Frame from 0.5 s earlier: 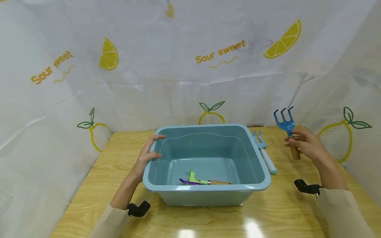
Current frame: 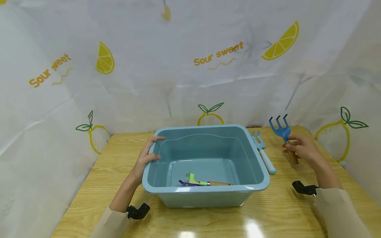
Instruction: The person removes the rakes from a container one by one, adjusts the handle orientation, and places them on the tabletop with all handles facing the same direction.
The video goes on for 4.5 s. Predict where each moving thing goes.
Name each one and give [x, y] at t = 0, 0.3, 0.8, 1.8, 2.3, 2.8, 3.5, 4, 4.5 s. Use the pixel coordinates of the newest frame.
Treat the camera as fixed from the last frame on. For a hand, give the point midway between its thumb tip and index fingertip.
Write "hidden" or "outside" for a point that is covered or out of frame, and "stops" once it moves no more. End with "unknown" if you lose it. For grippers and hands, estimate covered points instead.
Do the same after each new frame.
dark blue hand rake with wooden handle: [286, 138] [284, 140] [285, 142] [284, 147] stops
right hand: [293, 141] [293, 143] [293, 145] [293, 148] [292, 150] [293, 151] [293, 151] [296, 146] [294, 138]

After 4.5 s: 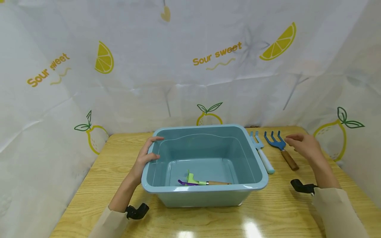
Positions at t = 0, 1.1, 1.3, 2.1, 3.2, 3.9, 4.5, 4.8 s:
right hand: [292, 138] [283, 130] [282, 129] [276, 128] [225, 113] [198, 124] [190, 132] [190, 138]

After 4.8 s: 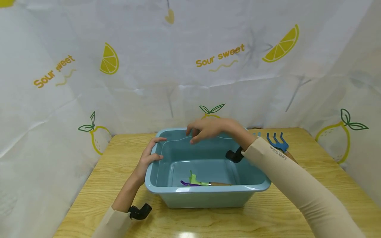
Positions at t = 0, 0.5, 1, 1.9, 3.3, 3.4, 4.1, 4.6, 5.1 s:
green hand rake with wooden handle: [209, 184] [209, 184] [209, 184] [209, 184] [208, 183] [208, 183] [209, 183] [206, 177] [205, 174]
right hand: [193, 139] [190, 148] [192, 161] [201, 172] [209, 185] [211, 185] [216, 185] [216, 174] [212, 176]

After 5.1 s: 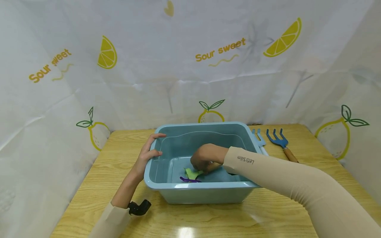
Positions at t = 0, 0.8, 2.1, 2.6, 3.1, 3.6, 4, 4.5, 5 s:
green hand rake with wooden handle: [204, 171] [200, 165] [198, 157] [197, 152] [200, 143] [202, 138] [205, 135] [217, 123] [231, 116]
right hand: [211, 173] [206, 167] [202, 162] [200, 157] [203, 148] [205, 142] [210, 138] [223, 127] [236, 119]

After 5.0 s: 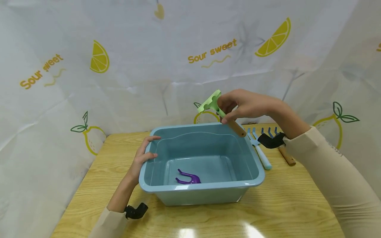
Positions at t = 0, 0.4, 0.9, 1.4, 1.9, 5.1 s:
green hand rake with wooden handle: [223, 116] [229, 114] [242, 114] [256, 121] [266, 124] [301, 140]
right hand: [228, 119] [237, 115] [250, 116] [261, 121] [270, 122] [308, 138]

